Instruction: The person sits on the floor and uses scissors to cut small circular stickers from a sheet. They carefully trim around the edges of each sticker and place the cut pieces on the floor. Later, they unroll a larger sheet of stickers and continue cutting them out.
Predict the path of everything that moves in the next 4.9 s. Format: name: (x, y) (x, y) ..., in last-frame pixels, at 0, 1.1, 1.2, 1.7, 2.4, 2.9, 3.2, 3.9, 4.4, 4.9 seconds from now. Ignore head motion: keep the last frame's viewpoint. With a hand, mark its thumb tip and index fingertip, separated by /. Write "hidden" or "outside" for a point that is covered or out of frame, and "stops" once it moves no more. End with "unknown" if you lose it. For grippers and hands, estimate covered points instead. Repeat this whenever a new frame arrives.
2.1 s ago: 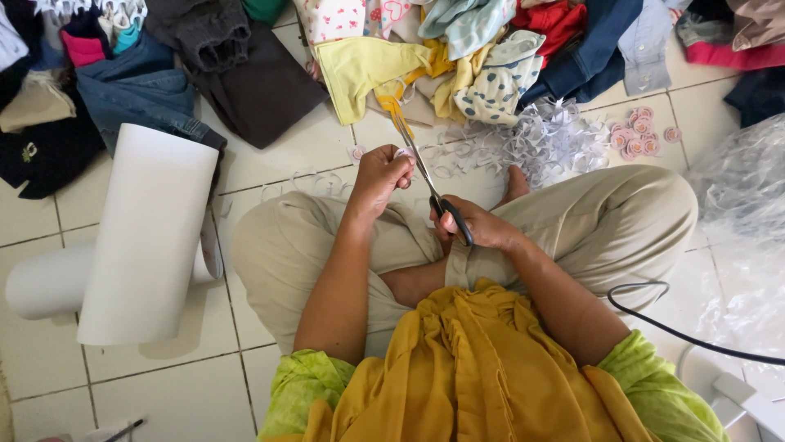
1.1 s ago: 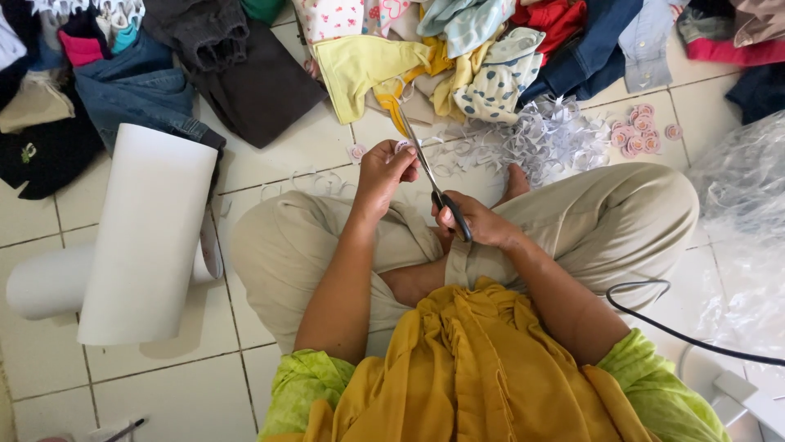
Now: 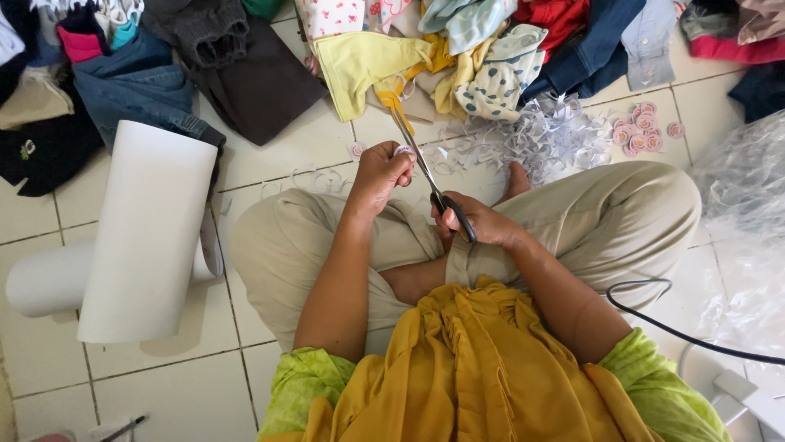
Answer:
black-handled scissors: (433, 184) (430, 187) (429, 187) (451, 179) (458, 179) (443, 166) (445, 170) (449, 181) (450, 169) (443, 180)
small pink sticker: (404, 151) (397, 154) (398, 156) (398, 164) (524, 98) (630, 130) hidden hidden hidden hidden
small pink sticker: (357, 150) (357, 150) (357, 150) (357, 150) (357, 150) (357, 150) (357, 150) (357, 150) (375, 165) (410, 137)
left hand: (415, 157)/(407, 161) (407, 165)/(399, 166) (406, 165)/(399, 167) (411, 164)/(403, 168) (530, 100)/(531, 96) (642, 130)/(615, 112) (595, 140)/(590, 132) (349, 171)/(341, 156) (364, 167)/(363, 160) (411, 142)/(407, 149)
right hand: (443, 212)/(440, 227) (442, 213)/(443, 229) (440, 214)/(444, 227) (446, 196)/(450, 205) (446, 175)/(446, 193) (475, 176)/(473, 186) (456, 178)/(456, 183) (434, 202)/(452, 217) (436, 195)/(452, 210) (431, 214)/(434, 194)

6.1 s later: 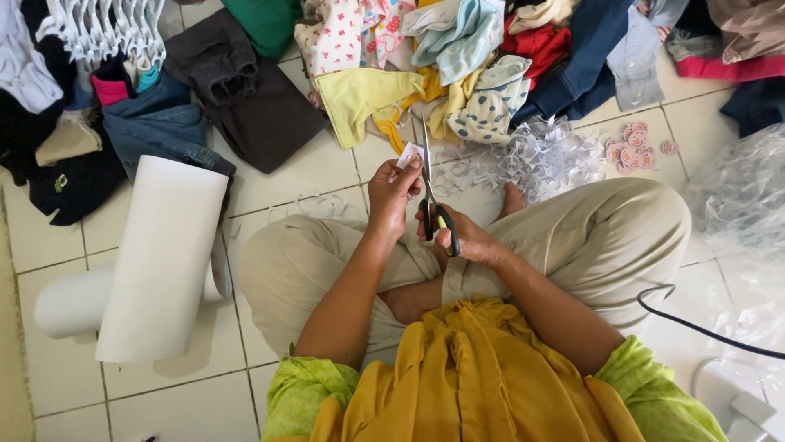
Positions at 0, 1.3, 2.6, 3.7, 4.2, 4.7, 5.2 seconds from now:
small pink sticker: (411, 156) (410, 157) (400, 158) (392, 159) (396, 161) stops
right hand: (439, 232)/(419, 220) (437, 234)/(424, 227) (431, 228)/(425, 231) (431, 227)/(421, 228) (441, 234)/(423, 233) (449, 232)/(421, 233) (456, 224)/(420, 234)

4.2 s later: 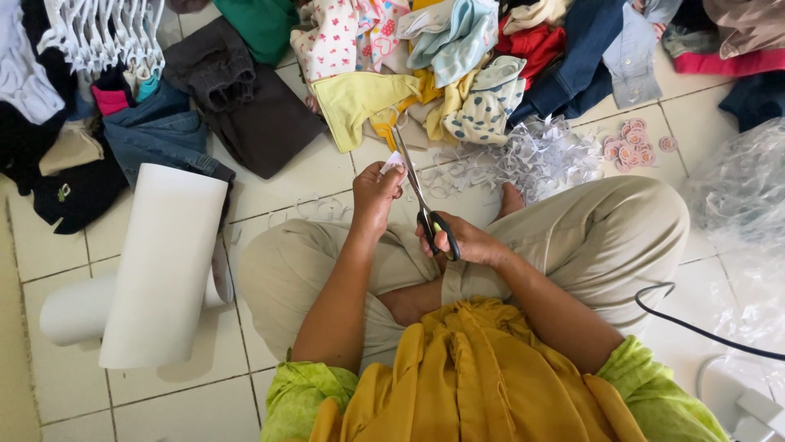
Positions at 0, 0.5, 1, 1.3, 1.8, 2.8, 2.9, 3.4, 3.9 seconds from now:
right hand: (439, 236)/(422, 235) (448, 234)/(420, 235) (454, 226)/(419, 236) (456, 225)/(419, 236) (444, 228)/(421, 235) (440, 237)/(425, 240) (439, 238)/(425, 242) (434, 235)/(425, 242) (426, 241)/(424, 234)

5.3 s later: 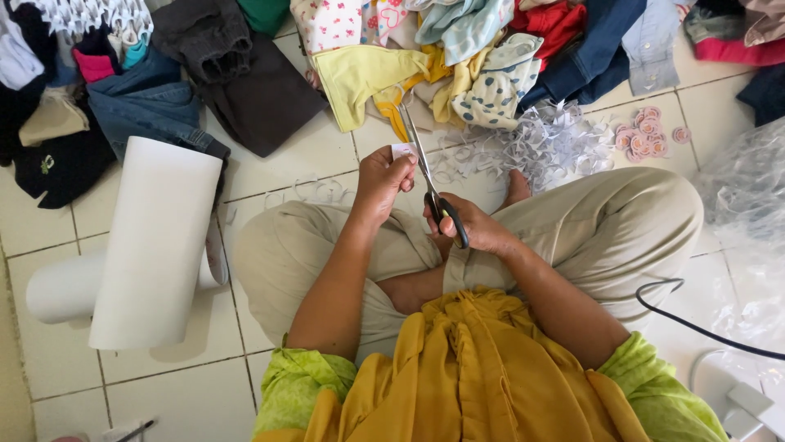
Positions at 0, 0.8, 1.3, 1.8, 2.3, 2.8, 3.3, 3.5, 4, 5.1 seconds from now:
right hand: (444, 225)/(427, 220) (441, 219)/(432, 224) (446, 221)/(427, 228) (448, 220)/(430, 225) (443, 221)/(436, 234) (441, 220)/(436, 234) (439, 213)/(434, 230) (433, 216)/(434, 223) (442, 222)/(426, 221) (440, 222)/(434, 228)

